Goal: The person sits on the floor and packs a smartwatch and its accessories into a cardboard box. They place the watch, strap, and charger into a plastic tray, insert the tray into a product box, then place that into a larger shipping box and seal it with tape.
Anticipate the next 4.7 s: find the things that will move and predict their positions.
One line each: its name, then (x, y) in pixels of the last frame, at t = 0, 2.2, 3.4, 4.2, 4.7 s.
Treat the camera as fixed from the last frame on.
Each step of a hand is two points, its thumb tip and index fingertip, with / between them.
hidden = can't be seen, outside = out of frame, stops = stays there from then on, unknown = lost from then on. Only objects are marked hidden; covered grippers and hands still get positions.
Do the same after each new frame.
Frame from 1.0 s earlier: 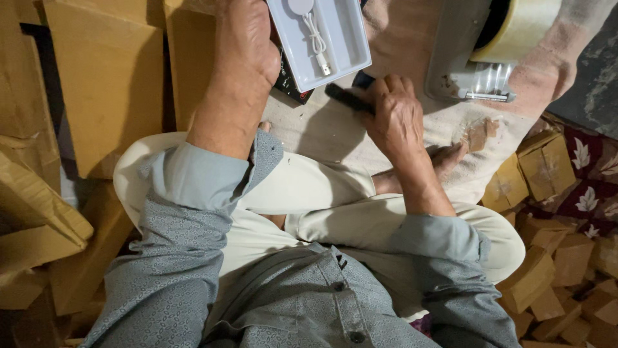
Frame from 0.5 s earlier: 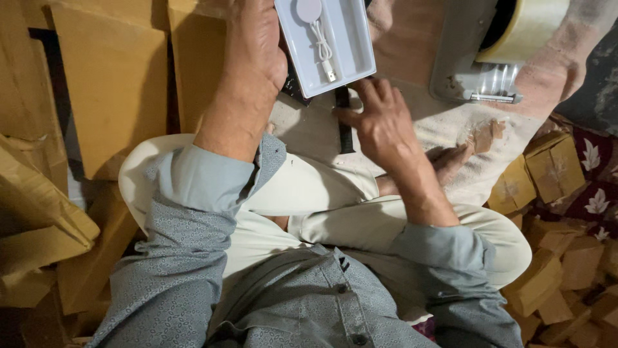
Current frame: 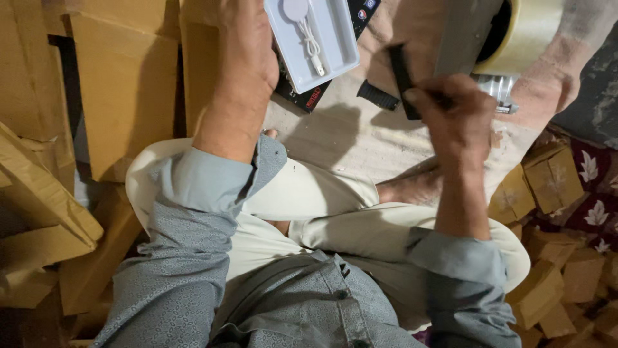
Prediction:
black ULTRA smartwatch box: (323, 72) (323, 72) (323, 72) (328, 59) (351, 77)
right hand: (415, 99)/(419, 93) (372, 111)/(383, 102) (395, 82)/(395, 83) (360, 70)/(363, 68) (347, 108)/(396, 37)

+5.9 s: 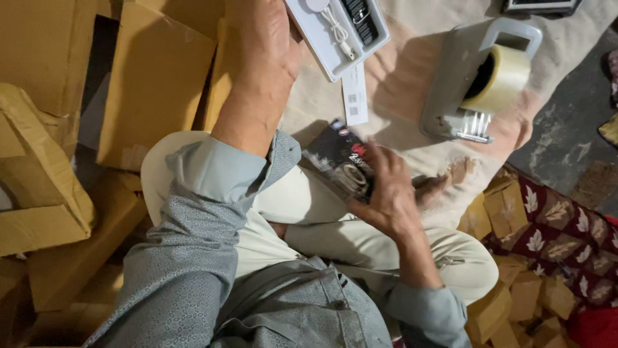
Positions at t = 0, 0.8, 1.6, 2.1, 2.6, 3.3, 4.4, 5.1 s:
white plastic tray with watch and charger: (336, 27) (343, 38) (388, 81) (395, 83) (394, 52) (420, 57) (522, 152) (488, 161)
black watch strap half with buckle: (360, 17) (359, 35) (399, 102) hidden hidden (453, 66) (544, 155) (508, 157)
black ULTRA smartwatch box: (346, 162) (342, 174) (342, 174) (342, 174) (339, 158) (357, 164) (375, 106) (490, 155)
white leaflet with QR codes: (354, 94) (426, 97) (403, 145) (394, 101) (408, 69) (433, 75) (538, 199) (492, 200)
left hand: outside outside (384, 53)/(388, 50) (387, 52)/(396, 51) (364, 25)/(368, 11) (394, 52)/(403, 34) (331, 141)/(332, 77) (422, 193)/(461, 118)
right hand: (355, 200)/(377, 138) (434, 102)/(434, 95) (426, 100)/(421, 107) (455, 75)/(449, 68) (336, 188)/(344, 139) (441, 117)/(436, 106) (550, 198)/(548, 179) (515, 190)/(515, 165)

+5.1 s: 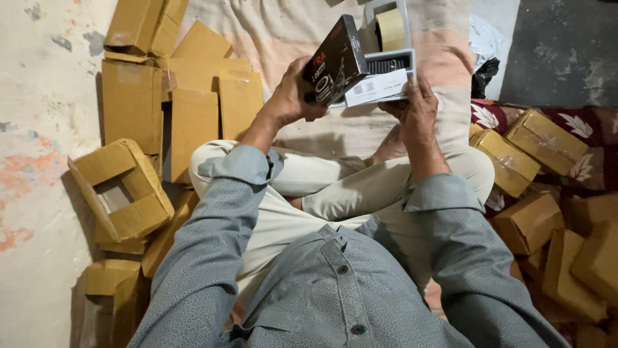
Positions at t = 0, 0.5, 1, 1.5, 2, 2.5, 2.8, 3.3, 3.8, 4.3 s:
white plastic tray with watch and charger: (379, 77) (377, 80) (373, 98) hidden hidden hidden hidden hidden hidden hidden
black ULTRA smartwatch box: (334, 63) (340, 67) (358, 79) (356, 84) (344, 87) (335, 118) (325, 99) (319, 118) stops
white leaflet with QR codes: (376, 88) (373, 89) (363, 104) hidden hidden hidden hidden hidden hidden hidden
left hand: (323, 111)/(316, 62) (322, 110)/(316, 57) (343, 108)/(336, 75) (347, 120)/(328, 70) (325, 115)/(326, 71) (300, 114)/(298, 106) (270, 104)/(254, 97) (297, 150)/(297, 146) (119, 229)/(116, 223) (113, 338)/(113, 341)
right hand: (411, 79)/(404, 69) (408, 79)/(405, 63) (405, 82)/(393, 73) (385, 84)/(389, 60) (375, 91)/(373, 83) (366, 106)/(365, 105) (346, 122)/(339, 131) (329, 158)/(335, 151) (321, 160)/(328, 153) (328, 161)/(332, 150)

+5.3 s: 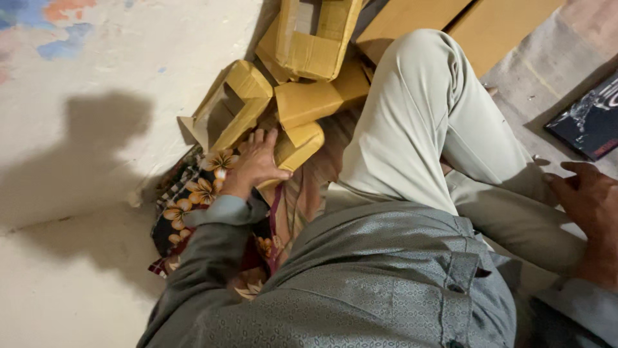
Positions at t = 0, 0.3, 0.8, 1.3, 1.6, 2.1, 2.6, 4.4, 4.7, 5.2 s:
open cardboard shipping box: (290, 151) (287, 165) (489, 144) (545, 188) (549, 193) (571, 182) (564, 186) (562, 231) (551, 222) (557, 223)
flat brown cardboard box: (410, 21) (410, 21) (410, 21) (410, 21) (410, 21) (410, 21) (410, 21) (410, 21) (410, 21) (459, 27)
long brown cardboard box: hidden hidden hidden hidden hidden hidden hidden hidden (294, 44) (288, 55)
left hand: (287, 180)/(272, 128) (260, 177)/(283, 161) (471, 165)/(484, 161) (547, 198)/(548, 104) (555, 174)/(563, 118) (528, 192)/(571, 109) (520, 161)/(568, 105) unknown
right hand: (551, 178)/(569, 169) (549, 174)/(568, 166) (541, 235)/(589, 195) (549, 220)/(609, 198) (540, 219)/(612, 207) (512, 198)/outside (544, 207)/outside (615, 255)/outside (599, 249)/outside (604, 254)/outside

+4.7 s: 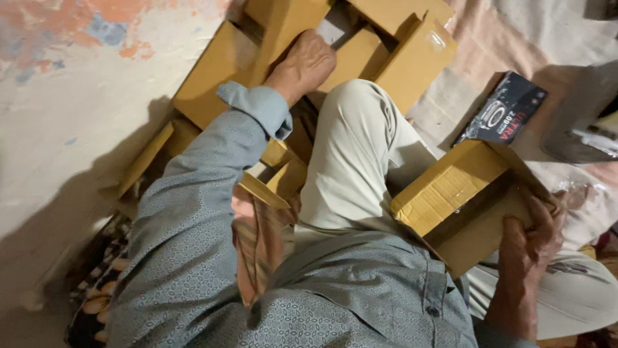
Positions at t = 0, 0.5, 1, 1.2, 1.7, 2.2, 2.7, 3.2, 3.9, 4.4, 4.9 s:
white paper slip: (321, 57) (321, 57) (321, 57) (321, 57) (371, 45) (419, 33) (466, 21) outside stops
narrow taped cardboard box: (415, 66) (415, 66) (415, 66) (415, 66) (415, 66) (415, 66) (415, 66) (415, 66) (415, 66) (443, 80) (388, 22)
flat brown cardboard box: (355, 58) (367, 53) (306, 48) (259, 69) (296, 60) stops
long brown cardboard box: (220, 75) (215, 86) (188, 90) (143, 122) (226, 157) stops
plain rectangular cardboard box: (401, 14) (401, 14) (401, 14) (401, 14) (401, 14) (401, 14) (401, 14) (401, 14) (401, 14) (401, 14) outside
left hand: (321, 62)/(319, 64) (350, 64)/(338, 40) (303, 66)/(289, 33) (258, 85)/(239, 37) (329, 63)/(330, 50) (338, 48)/(339, 30) outside outside outside (460, 92)/(486, 45) (412, 50)/(416, 33)
right hand: (512, 219)/(525, 190) (515, 223)/(527, 195) (521, 227)/(532, 197) (517, 230)/(530, 202) (517, 226)/(527, 199) (524, 231)/(534, 202) (514, 219)/(525, 192) (521, 210)/(526, 182) (520, 211)/(530, 185) (527, 217)/(535, 191) (521, 217)/(529, 193)

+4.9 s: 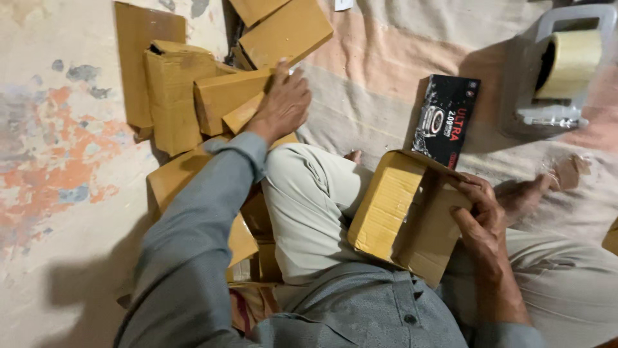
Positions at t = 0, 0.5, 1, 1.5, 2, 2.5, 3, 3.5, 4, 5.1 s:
black ULTRA smartwatch box: (446, 120) (446, 120) (446, 120) (446, 121) (401, 78) (349, 95) (470, 178) (440, 120) (438, 156) (434, 122)
open cardboard shipping box: (408, 215) (409, 214) (412, 213) (410, 214) (419, 197) (413, 92) (413, 92) (418, 114) (412, 124) (421, 131)
narrow taped cardboard box: (253, 118) (257, 130) stops
slim brown cardboard box: (287, 36) (283, 36) (275, 52) stops
left hand: (308, 110)/(306, 95) (300, 50)/(317, 43) (301, 68)/(302, 57) (425, 123)/(412, 124) (394, 61)/(387, 57) (328, 99)/(332, 100) (417, 117)/(389, 74) (389, 106)/(378, 92) (384, 112)/(377, 119) (406, 166)/(417, 140)
right hand: (458, 212)/(456, 186) (457, 210)/(455, 184) (463, 210)/(457, 182) (457, 215)/(455, 188) (469, 198)/(467, 167) (449, 116)/(452, 93) (474, 212)/(467, 193) (454, 144)/(440, 145) (446, 175)/(441, 174) (445, 169)/(455, 150)

